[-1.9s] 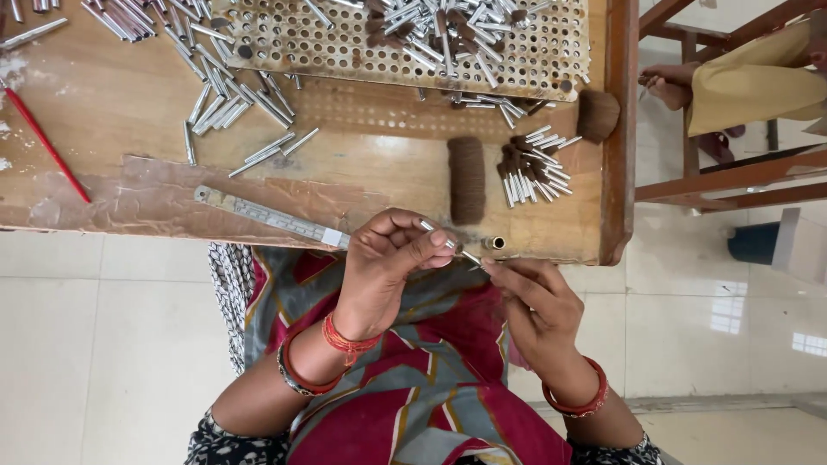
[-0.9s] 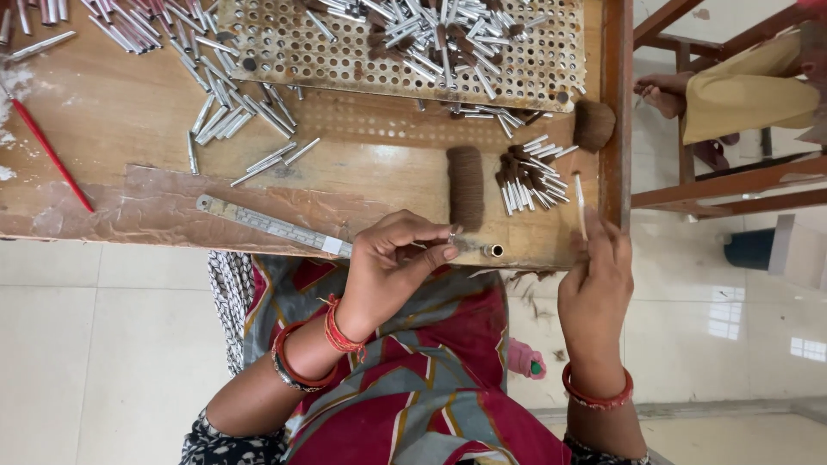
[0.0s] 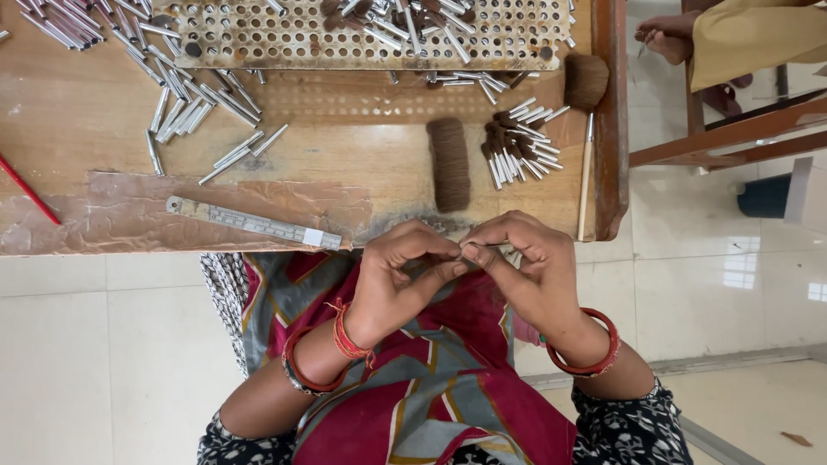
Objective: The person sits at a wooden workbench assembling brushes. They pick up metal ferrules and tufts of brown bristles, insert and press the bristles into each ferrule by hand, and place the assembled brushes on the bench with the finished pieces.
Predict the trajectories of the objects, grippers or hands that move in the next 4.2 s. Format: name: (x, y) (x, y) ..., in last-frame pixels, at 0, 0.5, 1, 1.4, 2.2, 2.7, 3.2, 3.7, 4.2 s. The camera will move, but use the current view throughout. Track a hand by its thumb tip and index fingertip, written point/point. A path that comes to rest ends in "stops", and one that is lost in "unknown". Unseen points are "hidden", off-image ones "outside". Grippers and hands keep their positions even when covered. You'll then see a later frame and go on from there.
silver ferrule: (463, 253) (456, 247) (413, 255) (370, 252) (344, 249) (465, 194) hidden hidden hidden
left hand: (460, 269)/(456, 254) (453, 270)/(444, 245) (323, 268)/(317, 250) (294, 263)/(290, 234) (291, 266)/(292, 237) (361, 230)/(349, 206) (456, 177)/(465, 126) (453, 200)/(462, 139) (456, 206)/(464, 125)
right hand: (473, 251)/(473, 247) (462, 260)/(462, 247) (423, 268)/(418, 252) (384, 262)/(372, 247) (362, 263)/(346, 250) (476, 211)/(473, 192) (490, 241)/(491, 208) (497, 244)/(471, 230) (488, 238)/(470, 222)

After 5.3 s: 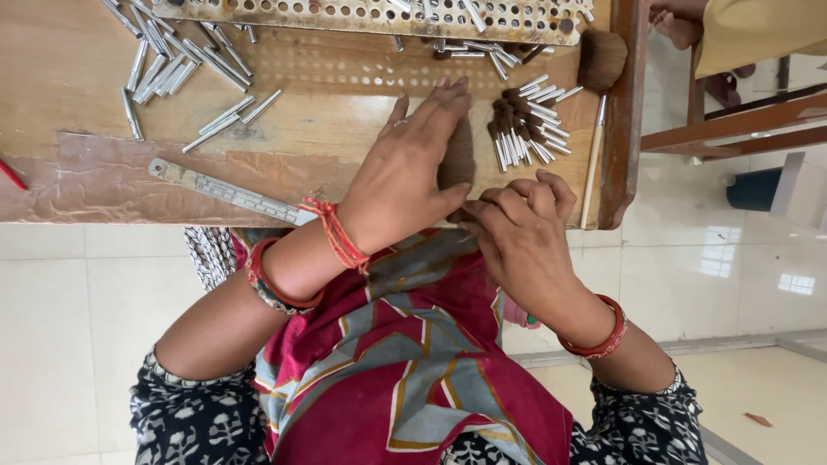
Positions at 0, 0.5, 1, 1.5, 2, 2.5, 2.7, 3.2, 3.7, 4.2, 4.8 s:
small brass cup: hidden (519, 191) (519, 191) (519, 191) (531, 201) (494, 228) (489, 234) (480, 240) (495, 219) (493, 220) (489, 213)
tuft of brown bristles: (457, 217) (443, 236) (464, 257) (481, 264) (536, 208) (497, 231) (497, 237) (497, 240) (501, 219) (497, 221) (493, 213)
left hand: (459, 188)/(464, 96) (427, 241)/(423, 216) (456, 266)/(455, 263) (470, 266)/(471, 271) (502, 217)/(520, 188) (474, 241)/(490, 218) (472, 248)/(482, 227) (473, 253)/(476, 212) (493, 238)/(481, 210) (497, 232)/(485, 206) (485, 226)/(480, 207)
right hand: (475, 227)/(468, 211) (464, 242)/(461, 232) (470, 271)/(472, 254) (500, 267)/(497, 259) (547, 218)/(546, 211) (504, 241)/(506, 225) (494, 250)/(501, 220) (488, 259)/(509, 217) (502, 230)/(500, 204) stops

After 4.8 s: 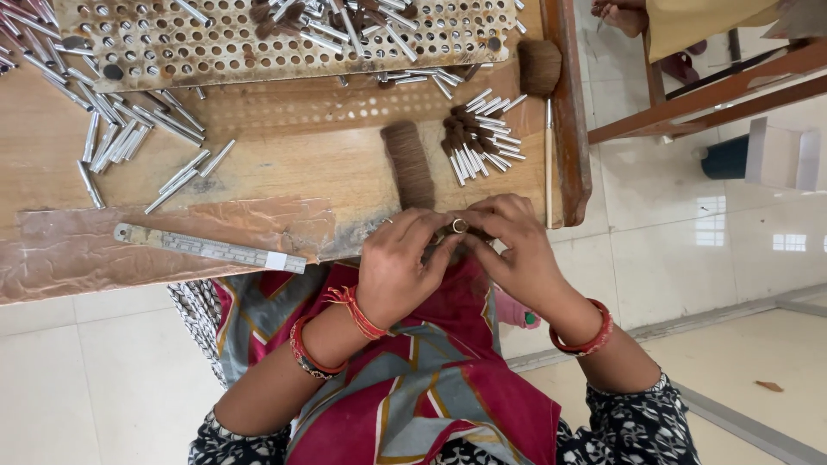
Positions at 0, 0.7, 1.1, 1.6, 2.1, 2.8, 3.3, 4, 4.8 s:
tuft of brown bristles: (460, 226) (456, 228) (449, 263) (443, 277) (432, 285) (432, 281) (428, 275) (443, 288) (431, 286)
silver ferrule: hidden hidden hidden hidden hidden hidden (164, 143) (429, 284) (420, 282)
left hand: (453, 240)/(444, 222) (452, 247)/(445, 227) (434, 266)/(448, 267) (434, 281)/(439, 282) (430, 288)/(430, 290) (310, 237)/(310, 229) (160, 152)/(144, 149) (407, 278)/(411, 270) (406, 275)/(404, 268)
right hand: (470, 243)/(462, 218) (463, 230)/(461, 217) (468, 267)/(463, 258) (465, 278)/(459, 270) (448, 299)/(438, 269) (445, 293)/(437, 281) (440, 277)/(437, 264) (459, 286)/(456, 277) (437, 285)/(433, 272)

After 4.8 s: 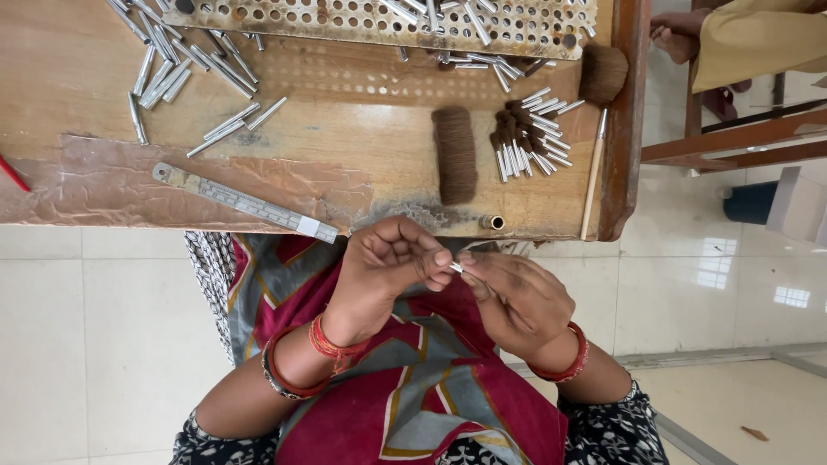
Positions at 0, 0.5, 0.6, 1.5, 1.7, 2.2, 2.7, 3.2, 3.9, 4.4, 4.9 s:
wooden stick with metal tip: (594, 174) (594, 174) (594, 174) (594, 174) (594, 174) (594, 174) (598, 162) (565, 200) (486, 250) (595, 167) (599, 176)
silver ferrule: (454, 266) (453, 262) (451, 265) (455, 270) (457, 268) (455, 264) (418, 224) (419, 203) (440, 218) (453, 217) (459, 237)
left hand: (440, 257)/(438, 250) (435, 256)/(434, 249) (434, 257)/(433, 250) (435, 264)/(433, 254) (436, 265)/(433, 254) (435, 264)/(432, 253) (416, 231)/(419, 221) (415, 210)/(418, 198) (433, 223)/(429, 208) (448, 231)/(449, 214) (459, 250)/(456, 235)
right hand: (470, 272)/(471, 257) (468, 275)/(461, 251) (468, 277)/(460, 250) (478, 283)/(469, 259) (471, 287)/(483, 254) (465, 281)/(473, 251) (584, 174)/(608, 148) (571, 229)/(577, 194) (498, 271)/(484, 242) (573, 213)/(582, 176) (471, 243)/(470, 231)

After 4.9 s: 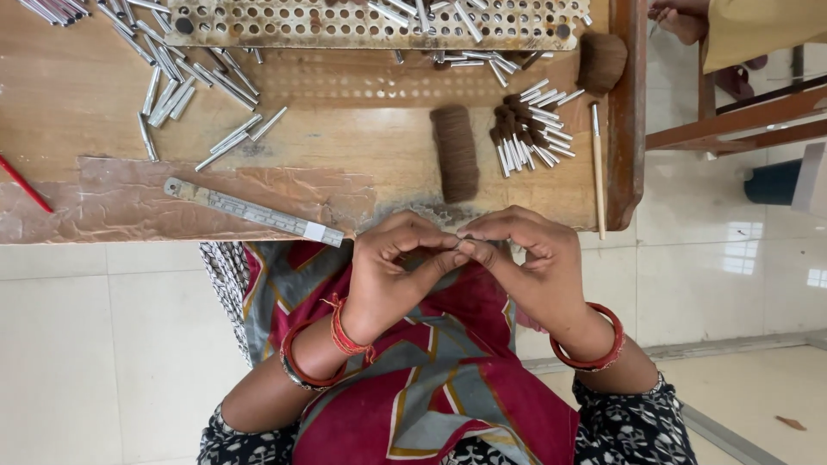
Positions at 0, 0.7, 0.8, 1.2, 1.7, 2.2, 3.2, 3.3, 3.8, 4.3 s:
small brass cup: (496, 223) (496, 223) (496, 223) (496, 223) (496, 223) (496, 223) (480, 210) (471, 214) (463, 217) (526, 207)
silver ferrule: (460, 243) (461, 240) (452, 240) (415, 250) (353, 245) (353, 249) hidden hidden hidden hidden
left hand: (461, 256)/(457, 240) (457, 258)/(452, 241) (448, 258)/(436, 235) (365, 281)/(360, 261) (294, 252)/(294, 224) (319, 254)/(303, 232) (459, 184)/(467, 140) (457, 184)/(466, 142) (456, 183)/(466, 131) (462, 180)/(468, 132)
right hand: (472, 248)/(471, 236) (467, 248)/(468, 236) (461, 254)/(461, 241) (422, 261)/(420, 245) (371, 257)/(354, 241) (375, 260)/(358, 243) (495, 241)/(479, 211) (486, 240)/(483, 206) (478, 237)/(468, 205) (514, 223)/(524, 202)

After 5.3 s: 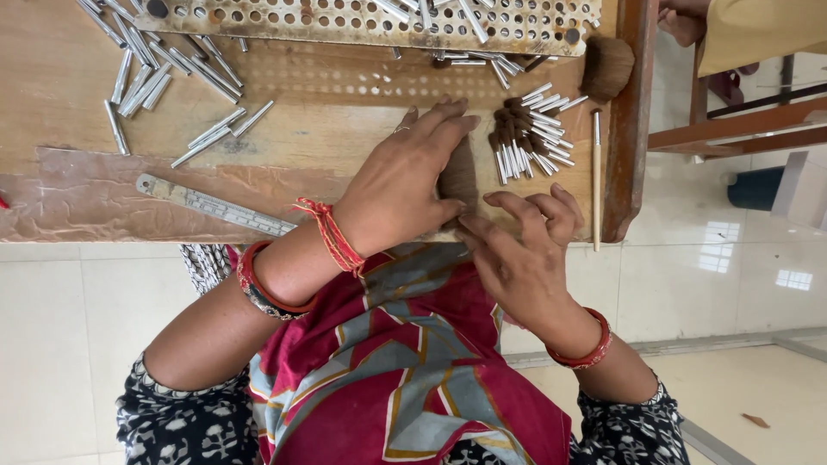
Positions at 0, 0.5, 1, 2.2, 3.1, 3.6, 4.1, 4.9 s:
small brass cup: hidden hidden hidden (529, 209) (524, 230) (494, 249) (484, 252) (488, 233)
tuft of brown bristles: hidden hidden (454, 231) (476, 274) (527, 234) (507, 249) (493, 254) (493, 233)
left hand: (454, 203)/(468, 117) (454, 207)/(470, 123) (455, 194)/(469, 118) (471, 278)/(468, 281) (499, 242)/(520, 214) (477, 259)/(493, 229) (470, 261)/(480, 209) (483, 248)/(474, 218)
right hand: (476, 240)/(465, 223) (475, 229)/(468, 220) (469, 238)/(464, 228) (475, 292)/(486, 263) (540, 233)/(539, 227) (502, 263)/(513, 229) (486, 263)/(500, 229) (492, 243)/(491, 218)

